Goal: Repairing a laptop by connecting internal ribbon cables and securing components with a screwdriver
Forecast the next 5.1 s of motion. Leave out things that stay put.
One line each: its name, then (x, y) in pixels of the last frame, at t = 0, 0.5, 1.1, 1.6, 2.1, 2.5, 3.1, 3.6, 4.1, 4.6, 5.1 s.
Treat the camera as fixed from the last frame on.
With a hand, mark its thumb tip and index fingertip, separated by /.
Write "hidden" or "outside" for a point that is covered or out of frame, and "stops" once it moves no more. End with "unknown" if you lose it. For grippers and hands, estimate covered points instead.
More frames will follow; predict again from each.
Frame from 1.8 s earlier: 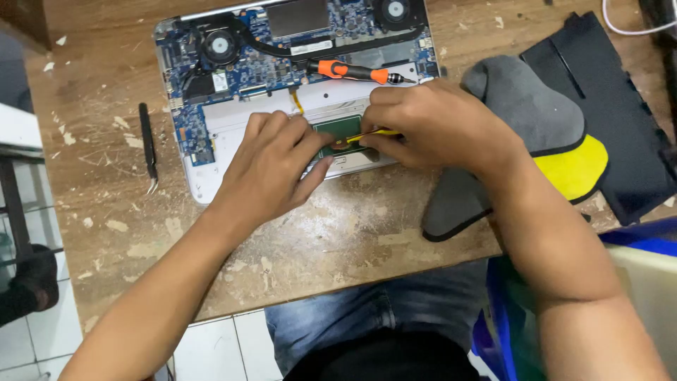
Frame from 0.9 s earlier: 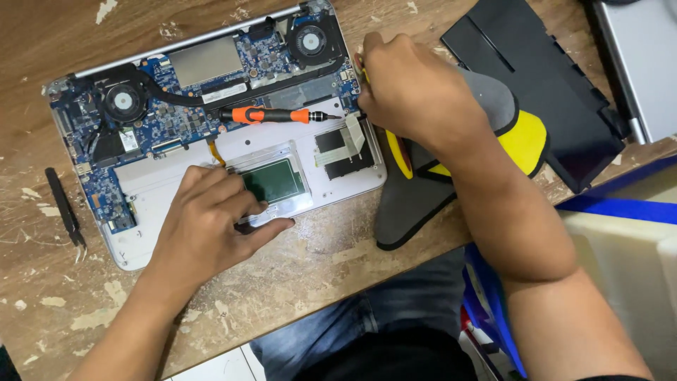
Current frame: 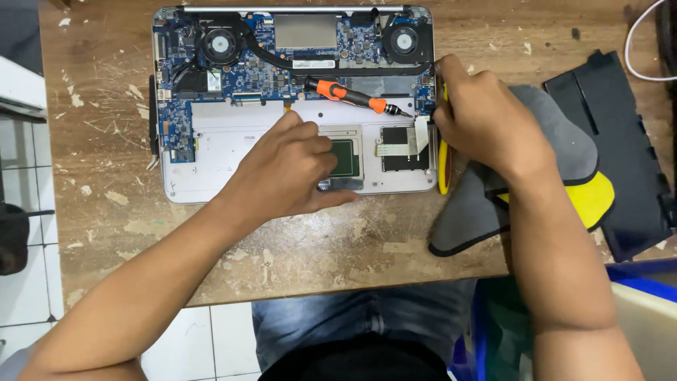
orange and black screwdriver: (355, 97) (355, 97) (360, 101) (443, 85) (417, 95) (401, 107) (400, 111) (400, 115) (394, 122) (397, 114) (394, 119)
thin yellow pry tool: (445, 95) (454, 103) (462, 95) stops
left hand: (357, 198)/(317, 178) (372, 185)/(331, 169) (371, 171)/(338, 165) (378, 170)/(371, 148) (378, 180)/(385, 155) (377, 177)/(371, 157) (372, 177)/(370, 160) (373, 177)/(372, 159) (370, 175)/(375, 158) (367, 169)/(362, 151) (367, 165)/(366, 149)
right hand: (449, 105)/(450, 83) (446, 95)/(452, 79) (382, 118)/(382, 110) (404, 106)/(408, 97) (386, 129)/(423, 47) (379, 137)/(399, 71) (377, 137)/(402, 80) (375, 139)/(405, 85) (378, 142)/(390, 100) (387, 132)/(389, 81) (394, 135)/(383, 93)

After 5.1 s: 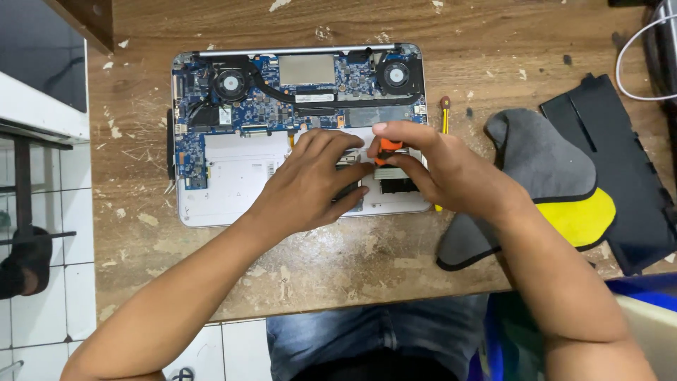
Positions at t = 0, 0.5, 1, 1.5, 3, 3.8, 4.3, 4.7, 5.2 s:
right hand: (388, 161)/(376, 126) (385, 163)/(382, 109) (386, 160)/(391, 99) (386, 160)/(389, 103) (388, 155)/(383, 98) (389, 154)/(379, 110) (384, 158)/(382, 108) (385, 158)/(376, 111) (380, 164)/(381, 111)

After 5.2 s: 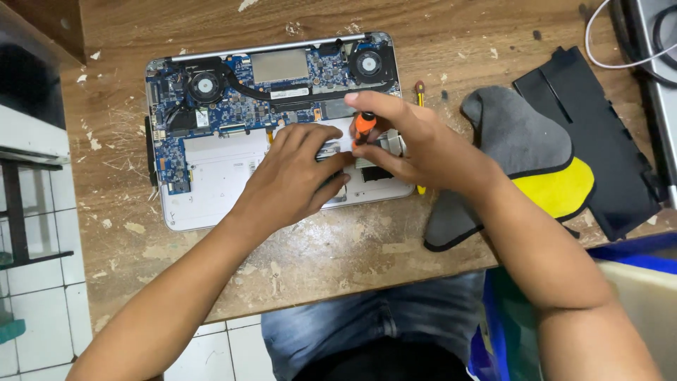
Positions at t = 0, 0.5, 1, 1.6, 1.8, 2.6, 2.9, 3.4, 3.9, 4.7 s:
right hand: (356, 150)/(350, 96) (370, 141)/(363, 85) (370, 143)/(360, 91) (366, 146)/(359, 86) (356, 149)/(353, 109) (361, 147)/(353, 96) (362, 153)/(346, 114) (356, 153)/(346, 114) (357, 153)/(349, 112) (358, 151)/(356, 92)

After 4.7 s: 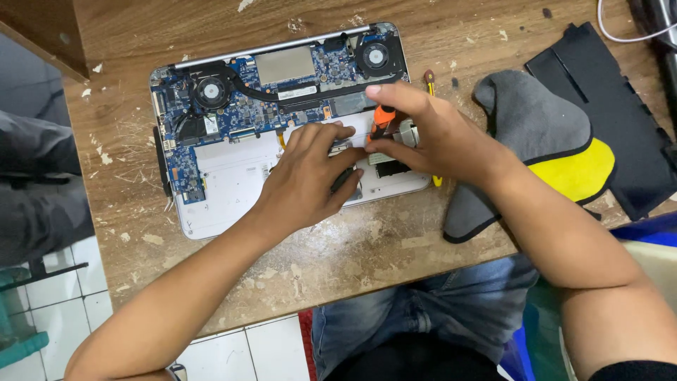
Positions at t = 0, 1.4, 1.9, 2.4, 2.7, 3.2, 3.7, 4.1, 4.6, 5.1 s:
orange and black screwdriver: (380, 123) (379, 125) (381, 123) (378, 129) (375, 143) (375, 137) (377, 129) stops
right hand: (372, 146)/(370, 87) (374, 142)/(367, 97) (373, 143)/(369, 92) (375, 144)/(366, 106) (371, 153)/(353, 130) (365, 152)/(354, 119) (370, 143)/(358, 99) (375, 142)/(368, 95) stops

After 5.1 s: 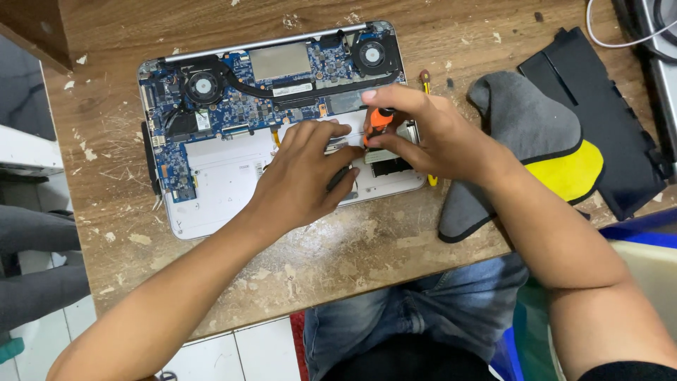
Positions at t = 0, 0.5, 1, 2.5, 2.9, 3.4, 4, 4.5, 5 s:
right hand: (372, 140)/(365, 93) (374, 141)/(367, 91) (372, 143)/(372, 79) (370, 146)/(361, 110) (375, 130)/(365, 88) (371, 136)/(367, 92) (371, 139)/(367, 91) (368, 144)/(362, 92) (371, 142)/(359, 100)

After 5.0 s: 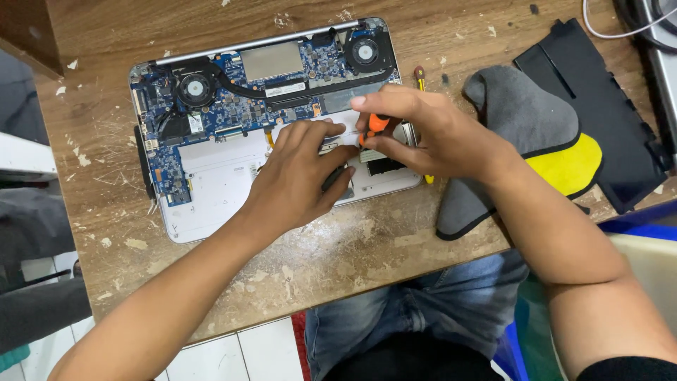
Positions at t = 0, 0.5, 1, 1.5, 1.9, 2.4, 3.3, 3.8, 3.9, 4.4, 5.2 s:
right hand: (364, 140)/(350, 98) (375, 139)/(357, 108) (379, 137)/(359, 101) (365, 142)/(360, 99) (367, 146)/(361, 99) (377, 145)/(358, 107) (378, 135)/(365, 88) (372, 132)/(369, 77) (375, 130)/(365, 77) (375, 131)/(369, 72) (372, 142)/(357, 101)

